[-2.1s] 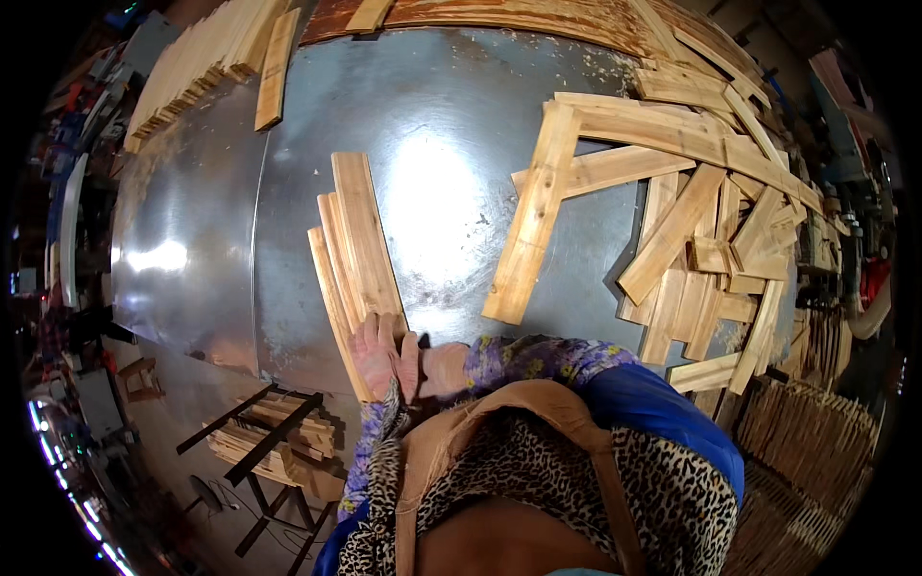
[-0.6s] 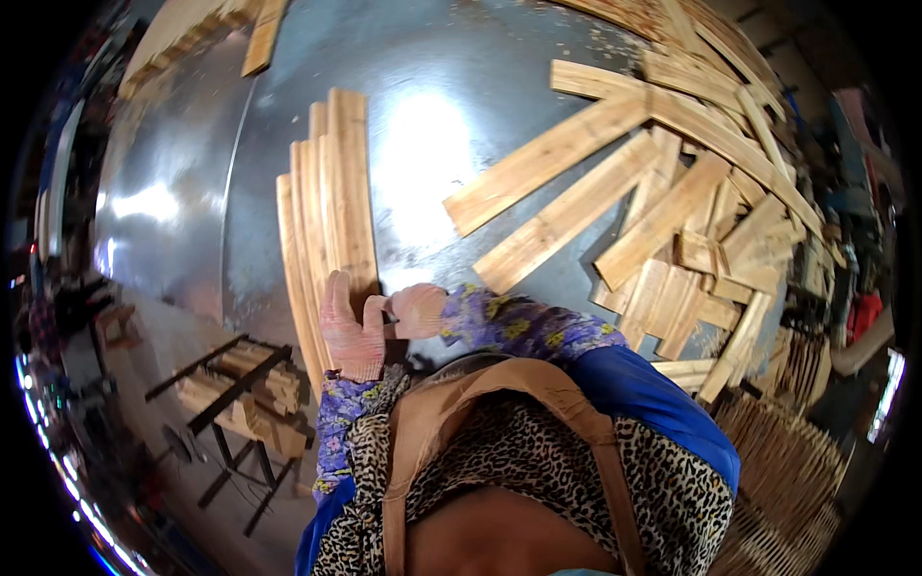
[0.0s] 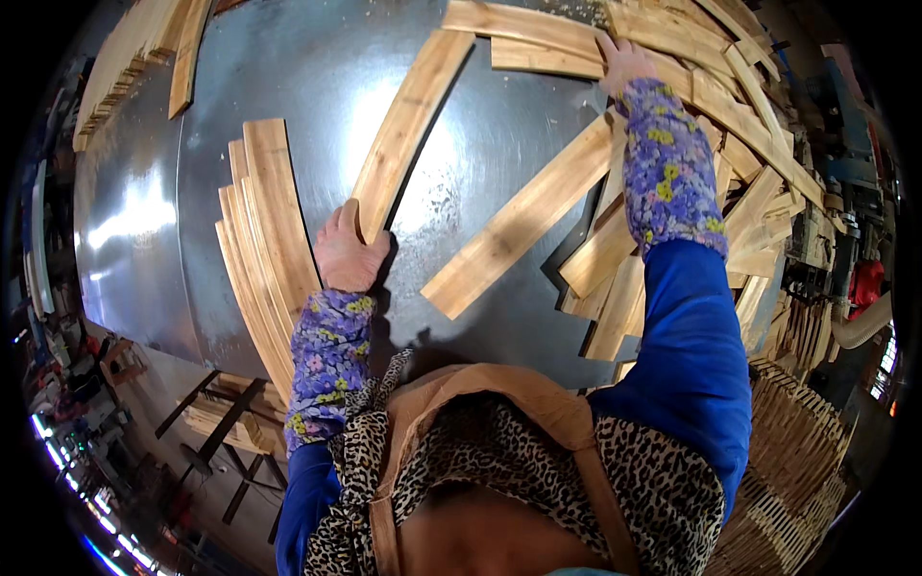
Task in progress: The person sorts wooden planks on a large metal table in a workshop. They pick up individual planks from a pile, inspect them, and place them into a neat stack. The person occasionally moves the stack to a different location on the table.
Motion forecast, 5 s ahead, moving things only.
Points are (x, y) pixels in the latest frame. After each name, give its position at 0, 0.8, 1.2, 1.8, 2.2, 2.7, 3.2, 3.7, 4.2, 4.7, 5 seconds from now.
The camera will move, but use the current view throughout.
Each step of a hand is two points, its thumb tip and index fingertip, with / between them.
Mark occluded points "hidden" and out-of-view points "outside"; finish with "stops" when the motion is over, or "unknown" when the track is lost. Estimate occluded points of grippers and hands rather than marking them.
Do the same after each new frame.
light wooden plank: (409, 130) (312, 269) (312, 276) (312, 276) (312, 276) (312, 276) hidden hidden hidden hidden hidden
tan wooden plank: (521, 216) (521, 216) (521, 216) (510, 188) (471, 226) (359, 222) (253, 115) (185, 34) stops
wide pale wooden plank: (530, 29) (563, 46) (493, 207) (344, 280) (365, 241) (332, 256) (309, 261) (309, 261) hidden hidden hidden
brown-streaked wooden plank: (547, 59) (547, 59) (547, 59) (547, 59) (547, 59) (547, 59) (547, 59) (352, 41) (304, 211) (323, 255) (323, 255)
wooden plank with dark knots: hidden hidden hidden hidden hidden (591, 89) (591, 89) (591, 89) (591, 89) (453, 196) (422, 195)
left hand: (380, 232)/(353, 201) (326, 354)/(290, 342) (492, 251)/(492, 229) (364, 317)/(360, 294) (421, 341)/(395, 301) (373, 357)/(357, 328) (311, 237)/(267, 202) (310, 78)/(289, 48) (368, 243)/(363, 229) (463, 232)/(466, 218) (424, 246)/(419, 231)
right hand: (610, 66)/(600, 35) (619, 100)/(621, 57) (505, 172)/(508, 154) (512, 175)/(533, 165) (468, 221)/(477, 193) (375, 277)/(383, 239) (314, 134)/(320, 114) (394, 93)/(421, 38) (426, 226)/(438, 187) (530, 194)/(526, 159) (592, 74)/(593, 34)

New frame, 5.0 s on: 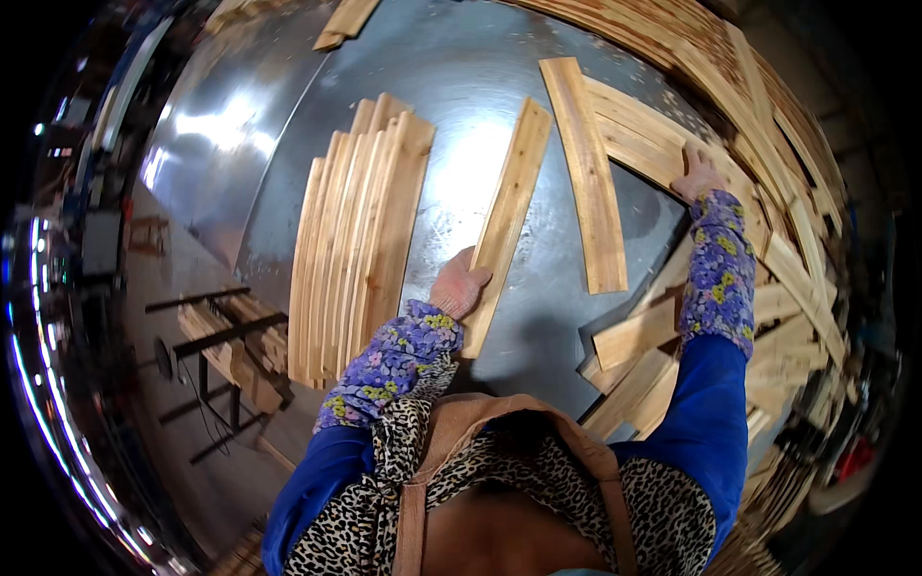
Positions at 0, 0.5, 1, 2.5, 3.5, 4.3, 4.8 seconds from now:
stack of wooden planks: (350, 245) (350, 245) (350, 245) (409, 277) (352, 237) (352, 251) (352, 251)
wooden plank with dark knots: (506, 223) (308, 235) (284, 263) (336, 268) (287, 251) stops
pale wooden plank: (591, 173) (591, 173) (532, 199) (450, 269) (381, 249) (381, 249) hidden
reddish wooden plank: hidden hidden hidden hidden (437, 99) (433, 63) (441, 227)
light wooden plank: hidden hidden hidden hidden hidden (392, 73) (461, 223)
left hand: (486, 269)/(486, 256) (308, 289)/(300, 277) (289, 292)/(289, 287) (347, 273)/(343, 261) (362, 273)/(316, 248) (443, 286)/(443, 263) (480, 275)/(477, 265)
right hand: (680, 178)/(692, 144) (665, 191)/(680, 164) (513, 216)/(536, 187) (403, 222)/(438, 172) (383, 281)/(395, 260) (497, 116)/(511, 71) (501, 283)/(493, 272)

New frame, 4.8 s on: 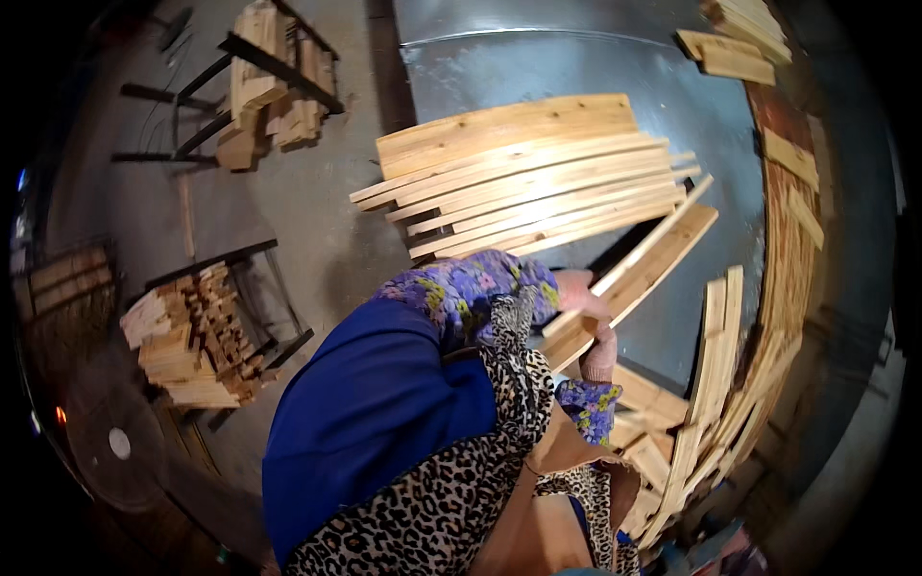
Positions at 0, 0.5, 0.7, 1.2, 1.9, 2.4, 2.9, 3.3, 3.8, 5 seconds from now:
stack of wooden planks: (526, 187) (526, 187) (526, 187) (552, 179) (549, 168) stops
reddish wooden plank: (630, 266) (635, 269) (651, 237) (654, 221) (629, 114) (435, 78) (189, 372) (193, 364) (188, 376) hidden
light wooden plank: (641, 281) (593, 268) (640, 214) (602, 249) hidden hidden hidden hidden hidden hidden
yellowish wooden plank: hidden (757, 381) (757, 381) (757, 381) (683, 195) (572, 222) hidden hidden hidden hidden
tan wooden plank: hidden (606, 372) (606, 372) (606, 372) (606, 372) (606, 372) (606, 372) (611, 383) (616, 394) (606, 212)
left hand: (605, 314)/(588, 290) (577, 258)/(592, 251) (576, 233)/(586, 242) (603, 233)/(649, 197) (589, 108)/(564, 102) (417, 86)/(434, 74) (202, 363)/(203, 362) (217, 352)/(215, 352) (215, 287)/(186, 292) (503, 268)/(538, 225)
right hand: (598, 324)/(588, 304) (528, 273)/(560, 263) (503, 247)/(522, 229) (621, 276)/(620, 254) (649, 290)/(654, 294) (504, 264)/(533, 243) (630, 318)/(658, 305) (622, 339)/(646, 326) (616, 356)/(635, 352) (547, 349)/(571, 322)

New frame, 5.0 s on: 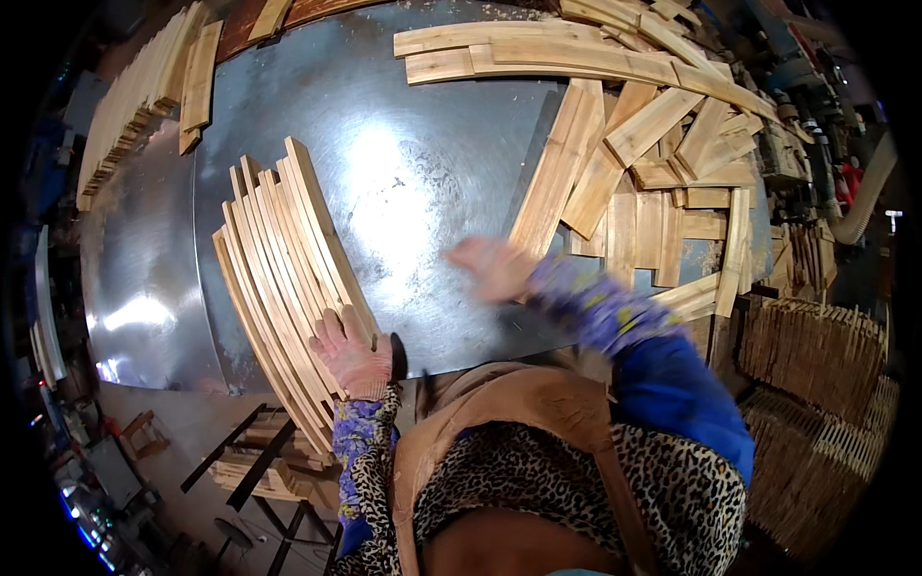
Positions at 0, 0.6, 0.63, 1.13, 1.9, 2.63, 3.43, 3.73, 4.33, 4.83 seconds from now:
stack of wooden planks: (288, 288) (288, 288) (288, 288) (288, 288) (288, 288) (303, 300) (297, 270) stops
brown-streaked wooden plank: (555, 166) (401, 192) (401, 199) (348, 276) (348, 276) hidden hidden hidden hidden hidden
orange-tinted wooden plank: hidden hidden hidden (414, 151) (377, 289) hidden hidden hidden hidden hidden
pair of pale wooden planks: (555, 55) (555, 55) (555, 55) (555, 55) (447, 197) (322, 258) (342, 240) (342, 240) hidden hidden
pair of light wooden planks: hidden hidden hidden hidden hidden (480, 64) (481, 49) (442, 133) (341, 192) (341, 193)
tan wooden plank: hidden hidden hidden hidden hidden hidden hidden hidden (595, 97) (551, 91)
left hand: (386, 334)/(344, 305) (429, 245)/(419, 241) (429, 249)/(416, 252) (427, 232)/(424, 225) (484, 272)/(467, 269) (396, 323)/(366, 299) (455, 240)/(434, 214) (466, 164)/(476, 169) (410, 292)/(378, 267) (497, 190)/(466, 158)
right hand: (476, 287)/(452, 257) (389, 151)/(385, 147) (403, 136)/(400, 122) (469, 173)/(470, 171) (435, 154)/(449, 133) (339, 249)/(364, 222) (529, 76)/(517, 55) (431, 121)/(436, 133) (370, 254)/(381, 235) (545, 81)/(563, 77)

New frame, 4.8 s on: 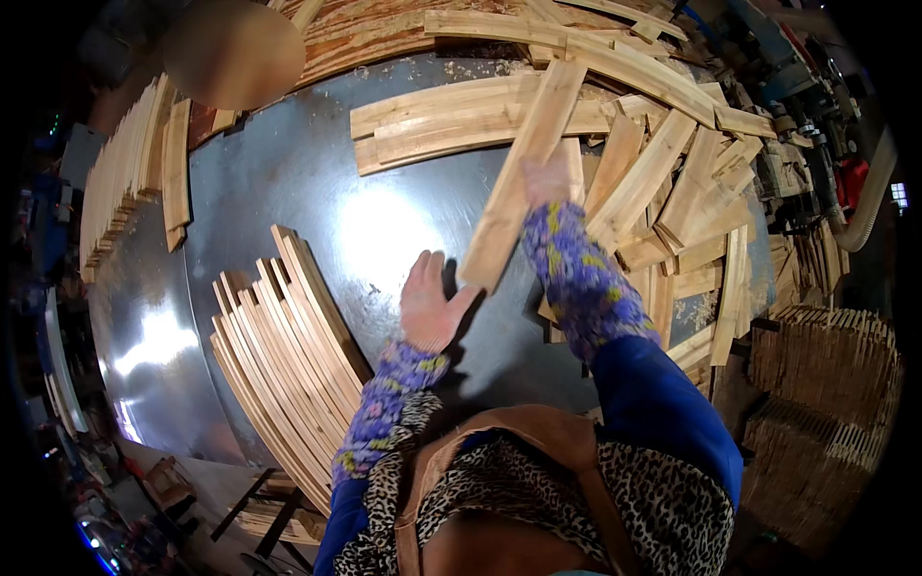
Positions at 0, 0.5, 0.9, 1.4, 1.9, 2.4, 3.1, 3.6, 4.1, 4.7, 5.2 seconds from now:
tan wooden plank: (521, 173) (398, 240) (350, 331) hidden hidden hidden hidden hidden hidden hidden hidden
bunch of wooden planks: (454, 118) (466, 115) (421, 253) (339, 294) (333, 286) (333, 286) hidden hidden hidden hidden hidden
knotted wooden plank: hidden hidden (542, 92) (542, 92) (408, 180) (375, 258) (357, 294) hidden hidden hidden hidden
long pale wooden plank: hidden hidden (435, 105) (435, 105) (435, 105) (426, 148) (371, 269) (371, 269) hidden hidden hidden
light wooden plank: hidden hidden hidden hidden (531, 246) (531, 246) (531, 246) (522, 245) (469, 285) (455, 270) (413, 244)
long wooden plank: hidden hidden hidden hidden hidden hidden (490, 96) (438, 120) (527, 243) (463, 264) (428, 252)
pair of long wooden planks: hidden hidden hidden hidden hidden hidden hidden (615, 110) (615, 110) (548, 107) (506, 163)
left hand: (471, 291)/(438, 258) (425, 339)/(400, 317) (438, 348)/(415, 331) (437, 402)/(394, 372) (443, 243)/(442, 230) (419, 306)/(409, 304) (490, 346)/(470, 308) (499, 333)/(478, 288) (475, 404)/(457, 372) (463, 378)/(446, 360) (417, 337)/(445, 339)
right hand: (515, 159)/(537, 145) (526, 135)/(510, 108) (438, 262)/(430, 276) (392, 338)/(398, 313) (460, 163)/(462, 128) (420, 153)/(427, 137) (548, 125)/(542, 90) (494, 178)/(504, 137) (484, 333)/(500, 302) (608, 131)/(597, 82) (511, 167)/(512, 146)

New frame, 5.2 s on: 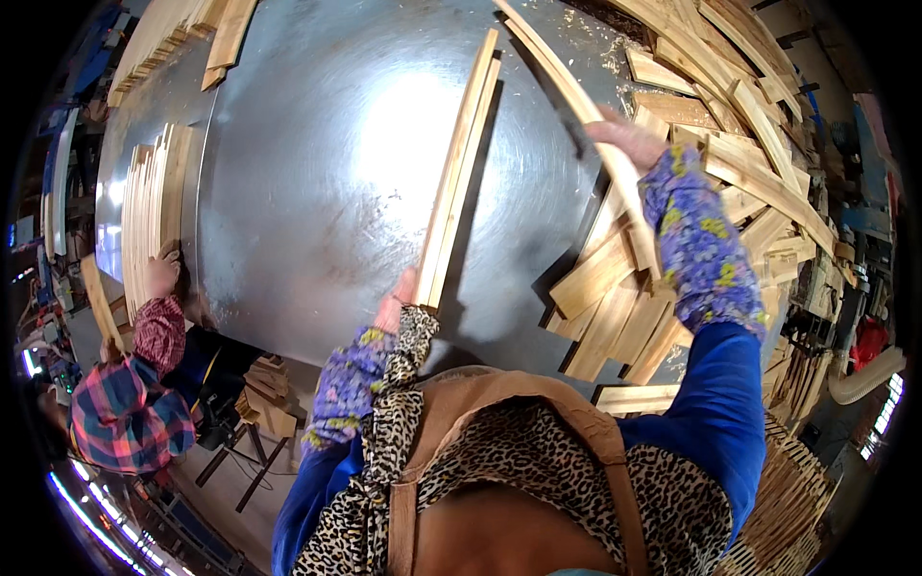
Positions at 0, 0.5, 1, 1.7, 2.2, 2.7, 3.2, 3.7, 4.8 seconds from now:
light wooden plank: (454, 166) (415, 210) (339, 234) (339, 228) (339, 216) (335, 218) (347, 210) (329, 242) (319, 203)
long wooden plank: (464, 180) (430, 216) (358, 235) (375, 228) (376, 227) (359, 226) (365, 218) (351, 239) (339, 223)
pair of long wooden planks: (591, 130) (445, 241) (369, 249) (362, 254) (361, 227) (374, 234) (371, 239) (350, 260) (343, 213)
short brownish wooden plank: (602, 266) (631, 244) (593, 323) (444, 172) (264, 8) stops
tan wooden plank: hidden (565, 137) (565, 137) (565, 137) (565, 137) (483, 124) (392, 233) (366, 252) (355, 207)
pale knotted wooden plank: (610, 194) (610, 194) (610, 194) (610, 194) (610, 194) (610, 194) (610, 194) (493, 219) (392, 195)
pale wooden plank: hidden hidden hidden hidden hidden hidden (610, 245) (610, 245) (421, 196)
left hand: (417, 262)/(444, 273) (401, 286)/(423, 283) (365, 331)/(320, 301) (375, 324)/(333, 290) (376, 334)/(343, 306) (368, 330)/(345, 305) (391, 325)/(342, 281) (361, 336)/(326, 292) (375, 315)/(328, 278)
right hand: (587, 134)/(594, 115) (570, 257)/(622, 226) (589, 380)/(563, 341) (474, 281)/(474, 251) (417, 121)/(431, 63) (557, 178)/(575, 134) (428, 270)/(457, 235) (481, 247)/(470, 226) (398, 184)/(423, 176)

